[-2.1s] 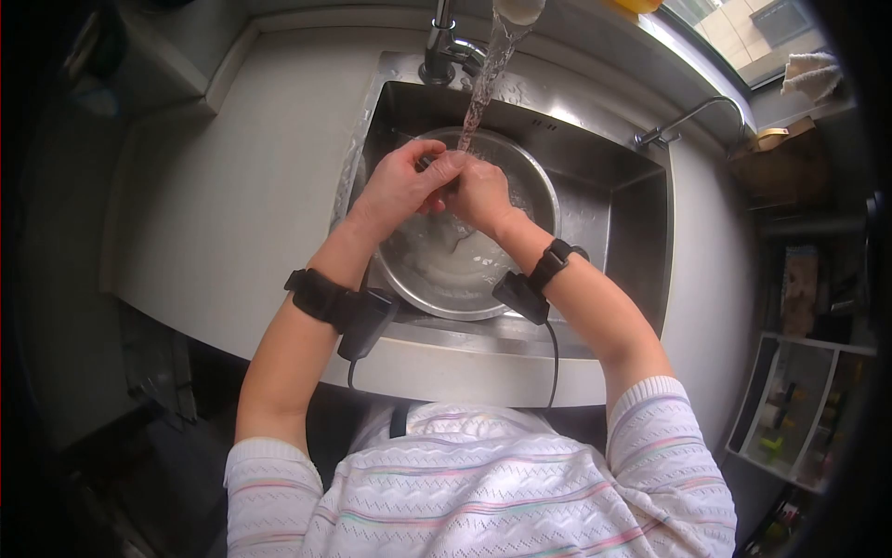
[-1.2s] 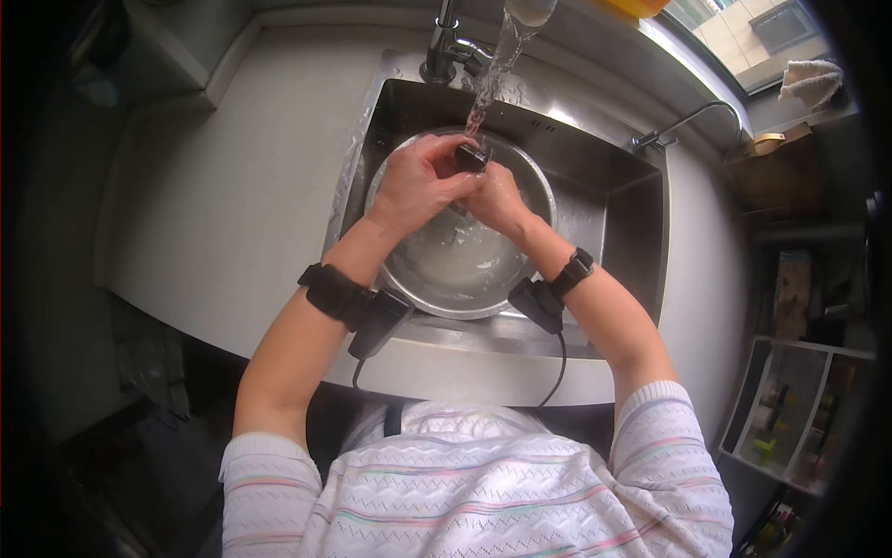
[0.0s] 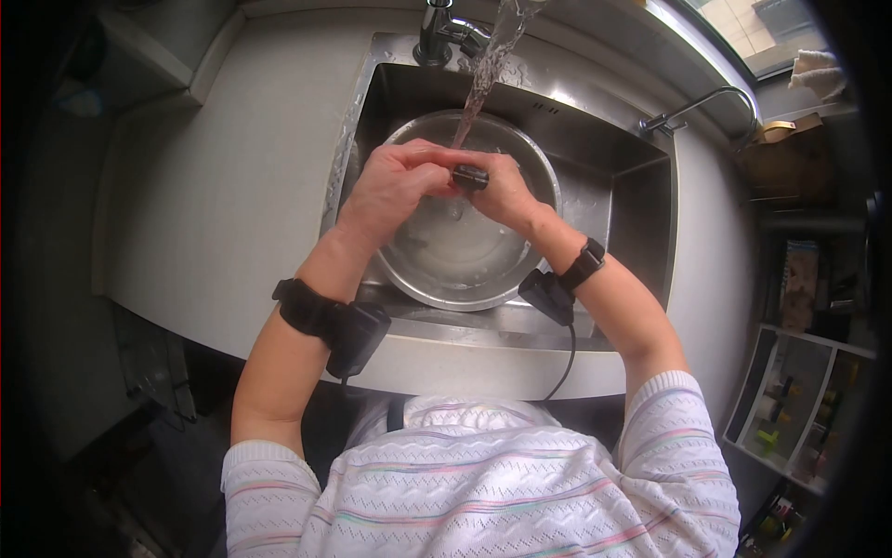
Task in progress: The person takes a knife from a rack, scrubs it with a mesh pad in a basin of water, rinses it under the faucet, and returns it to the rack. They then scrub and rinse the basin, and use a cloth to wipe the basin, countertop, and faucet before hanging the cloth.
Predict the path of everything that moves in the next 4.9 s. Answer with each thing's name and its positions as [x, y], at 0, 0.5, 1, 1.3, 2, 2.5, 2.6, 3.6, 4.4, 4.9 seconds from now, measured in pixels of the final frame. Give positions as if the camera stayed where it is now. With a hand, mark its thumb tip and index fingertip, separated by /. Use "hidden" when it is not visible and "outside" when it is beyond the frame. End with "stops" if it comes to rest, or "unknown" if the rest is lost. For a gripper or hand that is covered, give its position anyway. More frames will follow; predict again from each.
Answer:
cleaver with black handle: [464, 184] [447, 192] [450, 201] [456, 211] [549, 191] [549, 203] [540, 205] [540, 219] [536, 218] [543, 209]
gray mesh scrubbing cloth: hidden hidden hidden hidden [431, 174] [480, 188] [495, 181] [500, 213] [493, 228] [434, 210]
left hand: [448, 171]/[467, 161] [439, 239]/[440, 237] [427, 271]/[431, 264] [443, 265]/[455, 253] [426, 202]/[427, 187] [511, 186]/[514, 192] [526, 177]/[540, 187] [535, 210]/[543, 205] [520, 212]/[544, 200] [439, 212]/[446, 202]
right hand: [449, 185]/[442, 162] [447, 221]/[434, 212] [493, 38]/[493, 11] [475, 205]/[437, 144] [530, 202]/[521, 193] [543, 222]/[536, 210] [534, 213]/[529, 207] [517, 237]/[511, 218] [516, 245]/[509, 227] [597, 161]/[589, 157]

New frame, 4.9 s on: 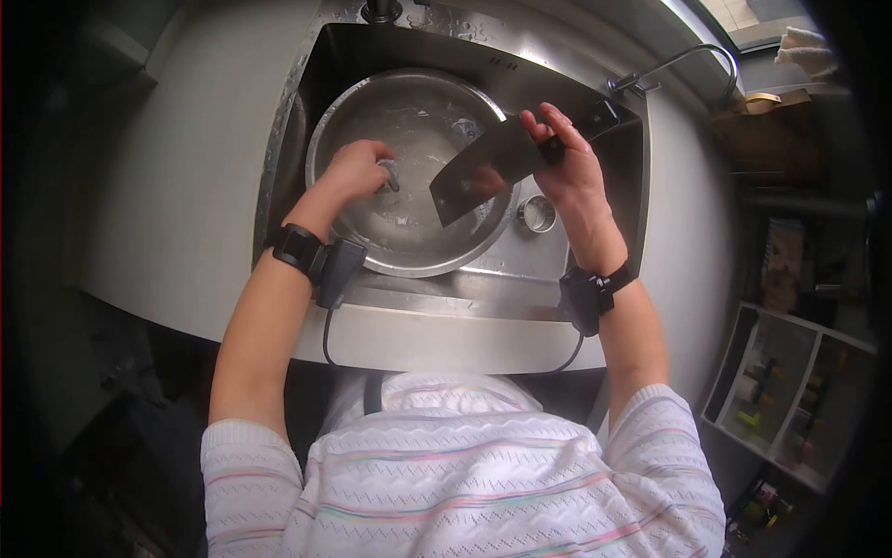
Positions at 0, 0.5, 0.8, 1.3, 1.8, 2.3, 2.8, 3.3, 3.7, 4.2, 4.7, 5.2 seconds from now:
cleaver with black handle: [495, 165] [514, 165] [522, 156] [570, 151] [708, 204] [818, 212] [813, 201] [798, 195] hidden hidden hidden hidden
stainless steel basin: [413, 173] [413, 173] [413, 173] [413, 173] [413, 173] [420, 169] [421, 170] [428, 169] [432, 170] [418, 177] [418, 177] [411, 168]
gray mesh scrubbing cloth: [389, 174] [464, 177] hidden hidden hidden [469, 181] [469, 181] [469, 181] [469, 181] [469, 181] [428, 166] [418, 189]
left hand: [384, 172]/[393, 162] [467, 180]/[478, 164] [412, 203]/[420, 188] [495, 190]/[504, 188] [500, 237]/[509, 214] [404, 259]/[406, 253] [392, 255]/[388, 249] [395, 257]/[390, 252] [392, 254]/[388, 249] [376, 199]/[372, 169] [411, 167]/[412, 161] [344, 168]/[343, 133]
right hand: [554, 112]/[546, 109] [551, 126]/[544, 124] [598, 122]/[589, 118] [657, 151]/[633, 149] [766, 200]/[753, 198] [851, 203]/[849, 209] [844, 190]/[843, 191] [827, 181]/[826, 180] [795, 175]/[795, 172] [793, 200]/[788, 189] [548, 212]/[546, 209] [428, 194]/[424, 190]

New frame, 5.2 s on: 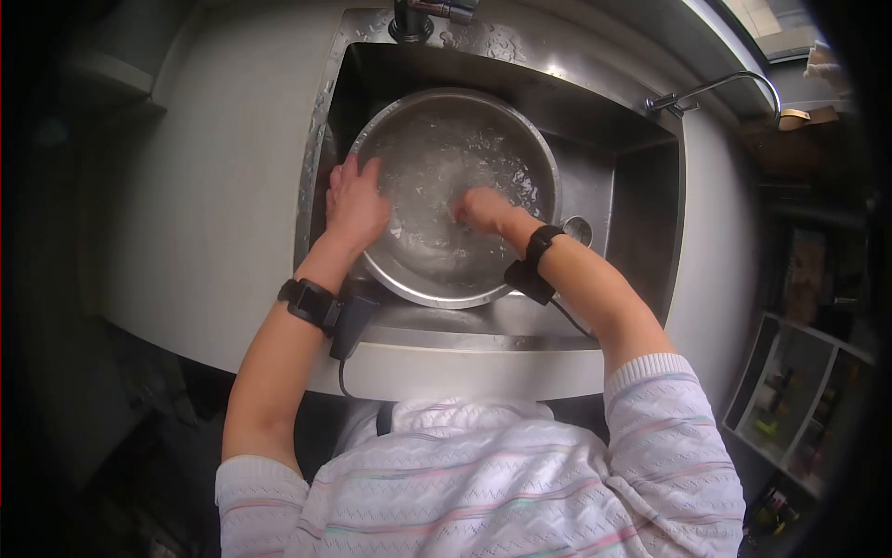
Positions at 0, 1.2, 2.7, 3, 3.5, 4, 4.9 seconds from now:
gray mesh scrubbing cloth: [457, 216] [416, 162] [436, 242] [509, 135] [500, 219] [415, 256] [390, 224]
left hand: [380, 199]/[376, 161] [368, 240]/[351, 212] [375, 231]/[370, 225] [370, 235]/[363, 223] stops
right hand: [465, 219]/[461, 214] [405, 168]/[404, 158] [459, 256]/[432, 245] [513, 162]/[495, 146] [505, 220]/[492, 218] [440, 273]/[421, 257] [406, 255]/[393, 245]

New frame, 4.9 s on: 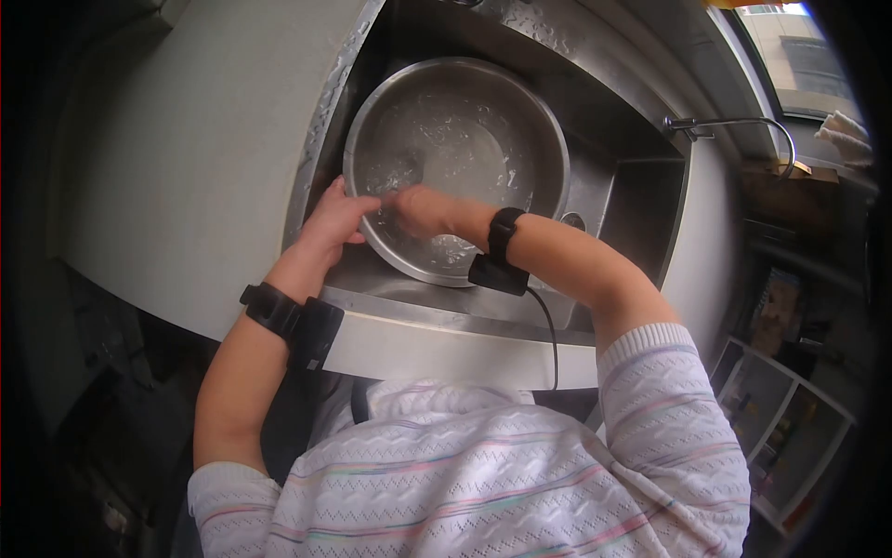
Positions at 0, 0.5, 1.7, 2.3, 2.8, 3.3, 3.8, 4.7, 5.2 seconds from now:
stainless steel basin: [457, 172] [454, 171] [542, 259] [516, 144] [512, 131] [531, 164] [561, 169] [573, 197] [486, 174]
gray mesh scrubbing cloth: [396, 188] [497, 132] [573, 244] [513, 195] [591, 150] [578, 171] [648, 91] [632, 275] [583, 220]
left hand: [375, 202]/[364, 180] [368, 210]/[356, 174] [514, 263]/[487, 231] [420, 58]/[439, 82] [362, 60]/[394, 83] [415, 73]/[444, 112] [466, 64]/[501, 125] [558, 299]/[571, 286] [445, 229]/[446, 189]
right hand: [405, 223]/[391, 211] [502, 154]/[497, 139] [576, 274]/[563, 250] [485, 253]/[492, 217] [533, 208]/[574, 148] [521, 262]/[532, 188] [645, 103]/[630, 101] [639, 236]/[630, 242] [572, 206]/[580, 206]

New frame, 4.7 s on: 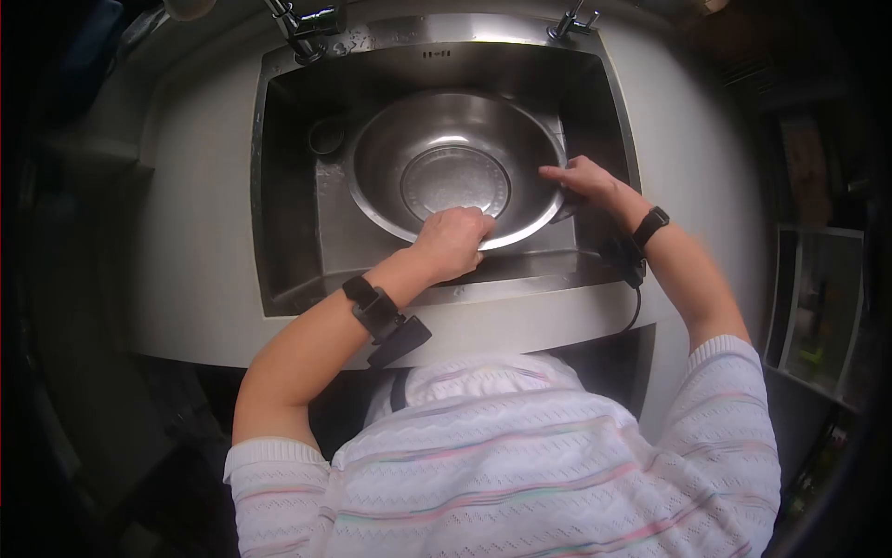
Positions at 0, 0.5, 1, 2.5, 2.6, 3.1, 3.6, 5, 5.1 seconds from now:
stainless steel basin: [457, 173] [427, 195] [472, 182] [394, 171] [371, 176] [344, 168] [354, 168] [387, 187] [390, 188]
gray mesh scrubbing cloth: [566, 204] [521, 187] hidden [440, 142] [410, 164] [424, 90] [433, 45] hidden hidden
small metal sink strainer: [328, 137] [328, 137] [318, 168] hidden hidden hidden hidden hidden hidden
chrome faucet lever: [339, 14] [339, 14] [339, 14] [339, 14] [339, 14] [344, 31] [340, 46] stops
left hand: [477, 250]/[482, 235] [372, 239]/[368, 216] [328, 196]/[332, 176] [342, 139]/[391, 141] [321, 156]/[346, 143] [308, 230]/[317, 211] [333, 214]/[340, 207] [370, 265]/[377, 257] [362, 253]/[368, 244]
right hand: [544, 168]/[552, 179] [503, 182]/[515, 178] [547, 145]/[547, 134] [462, 164]/[436, 152] [434, 193]/[413, 175] [365, 8]/[344, 10] [455, 50]/[426, 43] [494, 142]/[475, 142] [508, 146]/[492, 146]

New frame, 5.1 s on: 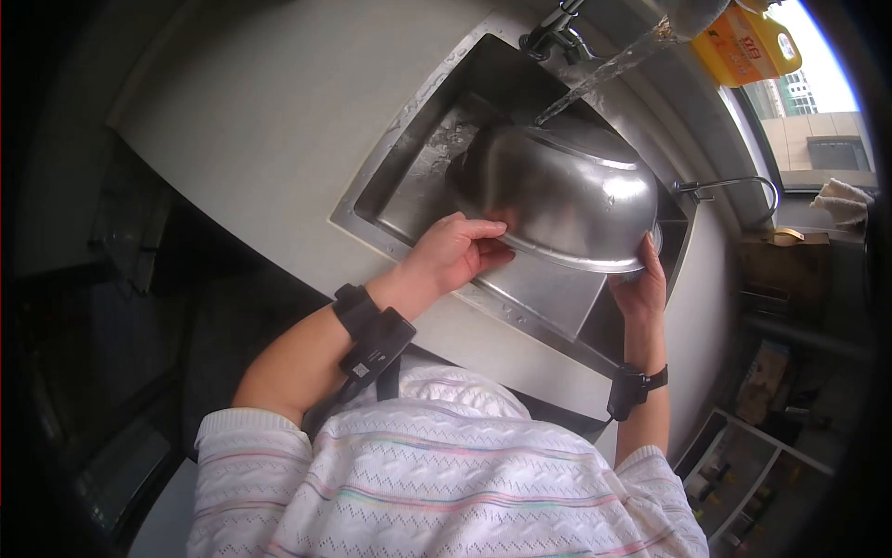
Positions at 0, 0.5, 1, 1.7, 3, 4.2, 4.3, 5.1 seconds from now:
stainless steel basin: [555, 193] [528, 166] [517, 136] [434, 62] [523, 106] [580, 81] [568, 80] [605, 130]
gray mesh scrubbing cloth: hidden [565, 288] [527, 256] [406, 212] [591, 94] [661, 196] [695, 156] [768, 25]
chrome faucet lever: [584, 49] [584, 49] hidden hidden [610, 50] [610, 36] stops
left hand: [496, 224]/[506, 220] [468, 201]/[486, 179] [494, 113]/[513, 110] outside [460, 117]/[484, 97] [515, 103]/[543, 81] [503, 107]/[534, 84] [547, 166]/[570, 152]
right hand: [648, 236]/[639, 227] [594, 252]/[580, 251] [527, 258]/[521, 255] [423, 241]/[402, 227] [609, 77]/[601, 60] [690, 191]/[684, 182] [727, 150]/[721, 139] [723, 157]/[720, 136]

